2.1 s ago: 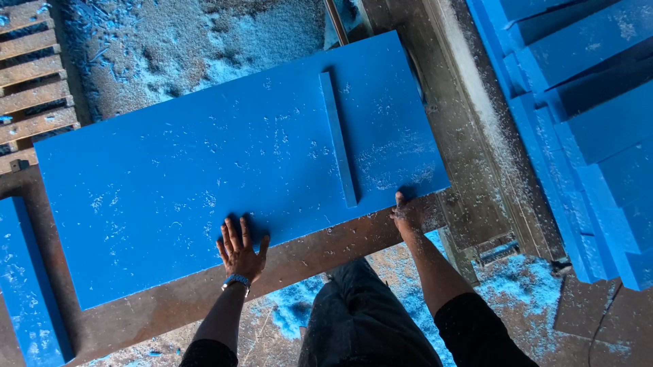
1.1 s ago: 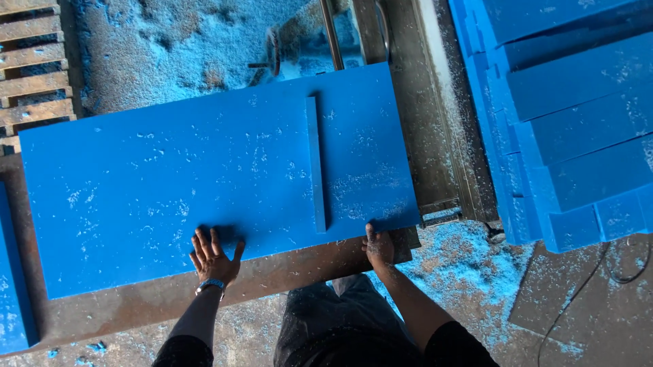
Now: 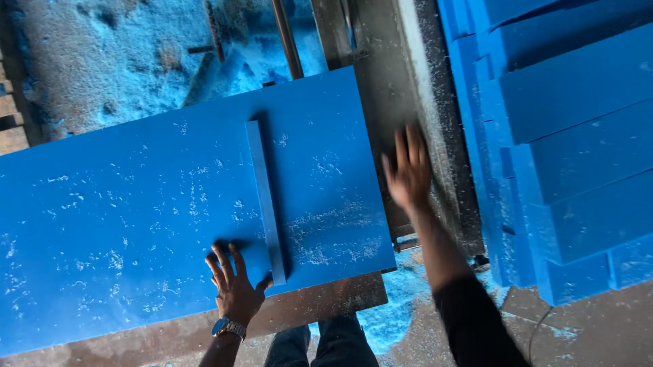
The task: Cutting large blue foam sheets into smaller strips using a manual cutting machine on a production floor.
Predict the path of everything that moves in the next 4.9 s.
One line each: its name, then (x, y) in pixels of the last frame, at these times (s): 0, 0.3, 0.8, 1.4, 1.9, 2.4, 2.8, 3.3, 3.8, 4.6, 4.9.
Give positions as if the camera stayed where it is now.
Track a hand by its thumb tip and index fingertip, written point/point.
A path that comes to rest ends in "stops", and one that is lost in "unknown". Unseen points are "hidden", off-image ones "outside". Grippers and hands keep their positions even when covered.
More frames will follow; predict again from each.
large blue foam sheet: (163, 214) (163, 214) (163, 214) (119, 247) (137, 248) (181, 227) (194, 222) (202, 219) (213, 217) (221, 192) (193, 183)
thin blue push stick: (266, 202) (266, 202) (266, 202) (266, 202) (266, 202) (266, 202) (266, 202) (266, 202) (266, 202) (266, 202) (295, 207)
left hand: (274, 279)/(231, 245) (265, 276)/(218, 250) (149, 275)/(148, 251) (21, 234)/outside outside (27, 245)/(27, 248) (33, 233)/(30, 245) (29, 234)/(17, 247) (39, 235)/(38, 242) (209, 257)/(190, 236) (280, 279)/(267, 248)
right hand: (381, 156)/(397, 131) (399, 277)/(408, 270) (299, 292)/(312, 298) (212, 299)/(212, 315) (217, 311)/(208, 331) (253, 285)/(246, 312) (253, 278)/(247, 303) (253, 277)/(245, 303) (271, 276)/(266, 291) (304, 232)/(332, 221) (299, 249)/(312, 239)

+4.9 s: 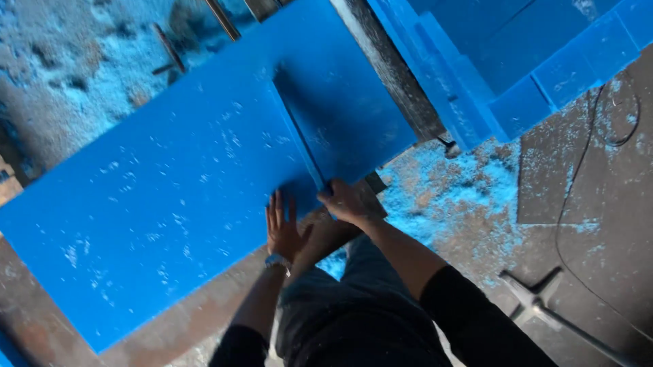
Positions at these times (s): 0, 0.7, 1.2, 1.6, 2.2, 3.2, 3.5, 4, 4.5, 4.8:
large blue foam sheet: (209, 158) (240, 159) (226, 171) (226, 166) (223, 158) (222, 143) (225, 144) (226, 143) (216, 132) (217, 130)
thin blue push stick: (302, 140) (468, 207) (463, 201) (459, 200) (455, 195) (459, 180) (457, 176) (444, 162) (435, 151) (435, 150)
brown metal sliding table: (173, 331) (173, 331) (173, 331) (173, 331) (193, 317) (209, 307) (212, 306) (218, 286) (208, 266) (213, 261)
left hand: (312, 228)/(292, 198) (309, 222)/(267, 197) (306, 221)/(264, 195) (304, 218)/(264, 194) (300, 212)/(260, 186) (302, 207)/(258, 181) (298, 205)/(255, 178) (300, 201)/(256, 171) (297, 195)/(252, 166) (294, 194)/(249, 168)
right hand: (320, 197)/(330, 189) (486, 250)/(500, 252) (485, 245)/(500, 252) (480, 248)/(494, 254) (474, 242)/(490, 247) (477, 227)/(491, 232) (474, 225)/(488, 230) (465, 208)/(483, 215) (464, 198)/(479, 207) (463, 201)/(480, 205)

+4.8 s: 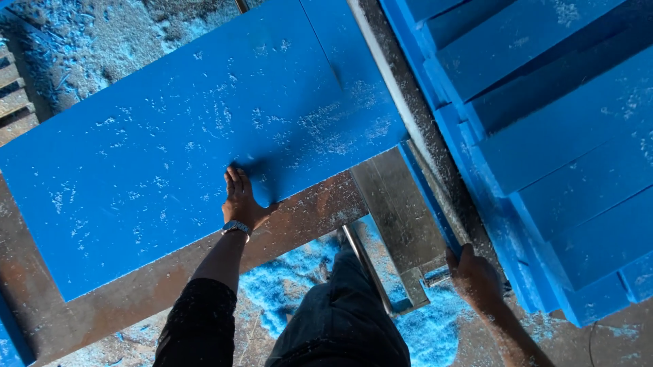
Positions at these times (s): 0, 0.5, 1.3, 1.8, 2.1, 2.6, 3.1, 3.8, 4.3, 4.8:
large blue foam sheet: (204, 133) (210, 126) (191, 151) stops
thin blue push stick: (430, 201) (430, 200) (424, 175) (335, 155) (276, 121) (284, 127) stops
blue foam strip: hidden hidden (345, 58) (347, 46) (347, 46) (363, 56) (370, 60) outside (228, 78) (67, 225)
brown metal sliding table: (158, 285) (162, 278) (156, 295) (143, 290) (188, 310) stops
left hand: (279, 204)/(237, 169) (278, 202)/(239, 167) (287, 208)/(247, 170) (291, 198)/(251, 162) (288, 191)/(249, 157) (246, 148)/(222, 127) (253, 156)/(225, 132) (251, 141)/(222, 119) (242, 168)/(194, 124) (141, 257)/(11, 254)
right hand: (449, 255)/(465, 262) (450, 252)/(464, 262) (435, 225)/(454, 235) (359, 227)/(357, 218) (291, 180)/(307, 170) (337, 7)/outside outside outside unknown

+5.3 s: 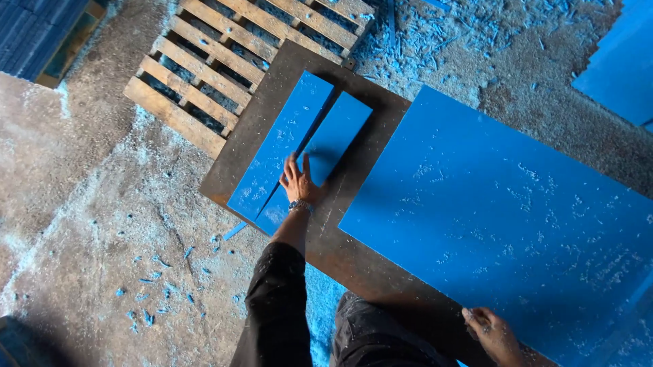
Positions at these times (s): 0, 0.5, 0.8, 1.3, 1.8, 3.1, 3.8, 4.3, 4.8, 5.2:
large blue foam sheet: (520, 229) (520, 229) (520, 229) (533, 216) (518, 216) (469, 212) (466, 217) (452, 222) stops
blue foam strip: (318, 158) (308, 155) (283, 117) stops
brown metal sliding table: (383, 283) (383, 283) (383, 283) (434, 283) (408, 280) (342, 253) (325, 264) stops
left hand: (324, 181)/(306, 153) (334, 156)/(310, 137) (457, 193)/(460, 178) (538, 189)/(533, 165) (525, 173)/(524, 155) (468, 270)/(472, 238) (462, 283)/(463, 247) (460, 282)/(465, 247) (384, 193)/(393, 178) (324, 156)/(313, 145)
right hand: (465, 313)/(466, 321) (464, 333)/(462, 339) (473, 308)/(467, 335) (484, 310)/(467, 311) (472, 286)/(455, 304) (502, 366)/outside outside (546, 343)/(541, 353) (373, 226)/(380, 211) (392, 263)/(384, 274)

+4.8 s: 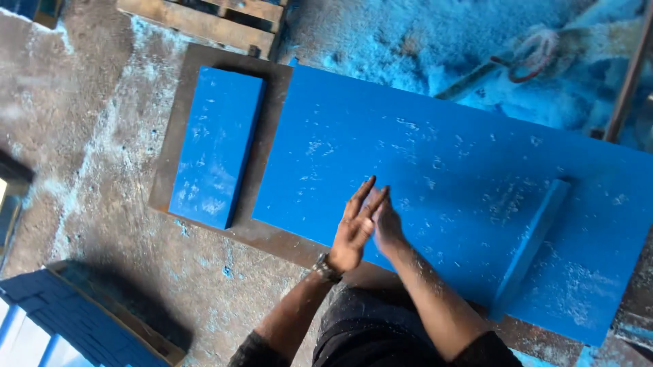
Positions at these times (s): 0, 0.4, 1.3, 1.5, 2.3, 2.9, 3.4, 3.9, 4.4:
large blue foam sheet: (449, 199) (449, 199) (428, 199) (433, 199) (444, 190) (449, 192) (447, 192) (475, 187) (489, 195)
thin blue push stick: (530, 249) (530, 249) (530, 249) (530, 249) (530, 249) (530, 249) (530, 249) (566, 231) (592, 346)
left hand: (365, 209)/(375, 184) (305, 148)/(291, 137) (287, 123)/(294, 118) (292, 120)/(295, 117) (294, 111)/(288, 117) (300, 109)/(293, 117) (315, 113)/(297, 115) (459, 276)/(478, 241) (475, 271)/(498, 242)
right hand: (374, 209)/(378, 191) (395, 255)/(389, 265) (451, 287)/(433, 298) (459, 286)/(440, 300) (463, 284)/(444, 294) (467, 283)/(447, 300) (463, 285)/(457, 298) (524, 277)/(541, 285) outside

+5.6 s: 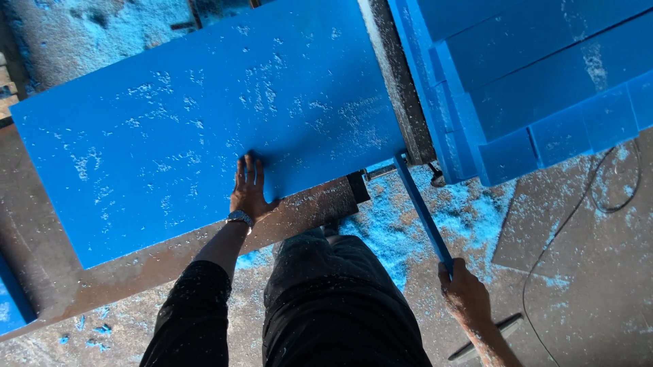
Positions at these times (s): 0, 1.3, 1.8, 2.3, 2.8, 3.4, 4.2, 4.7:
large blue foam sheet: (214, 122) (220, 115) (216, 111) (216, 104) (214, 99) (218, 102) (212, 94) (202, 101)
thin blue push stick: (424, 216) (424, 210) (425, 203) (424, 196) (424, 189) (420, 180) (420, 166) (411, 170)
brown metal sliding table: (148, 267) (150, 255) (153, 254) (154, 249) (156, 251) (158, 244) (159, 245) (160, 249)
left hand: (281, 196)/(258, 161) (280, 190)/(259, 152) (279, 188)/(258, 149) (278, 186)/(256, 144) (278, 183)/(255, 142) (279, 177)/(255, 137) (279, 176)/(255, 135) (275, 177)/(249, 138)
right hand: (441, 271)/(452, 276) (439, 263)/(450, 270) (440, 258)/(452, 264) (440, 253)/(451, 257) (440, 243)/(451, 248) (439, 234)/(452, 240) (438, 218)/(452, 226) (431, 221)/(444, 225)

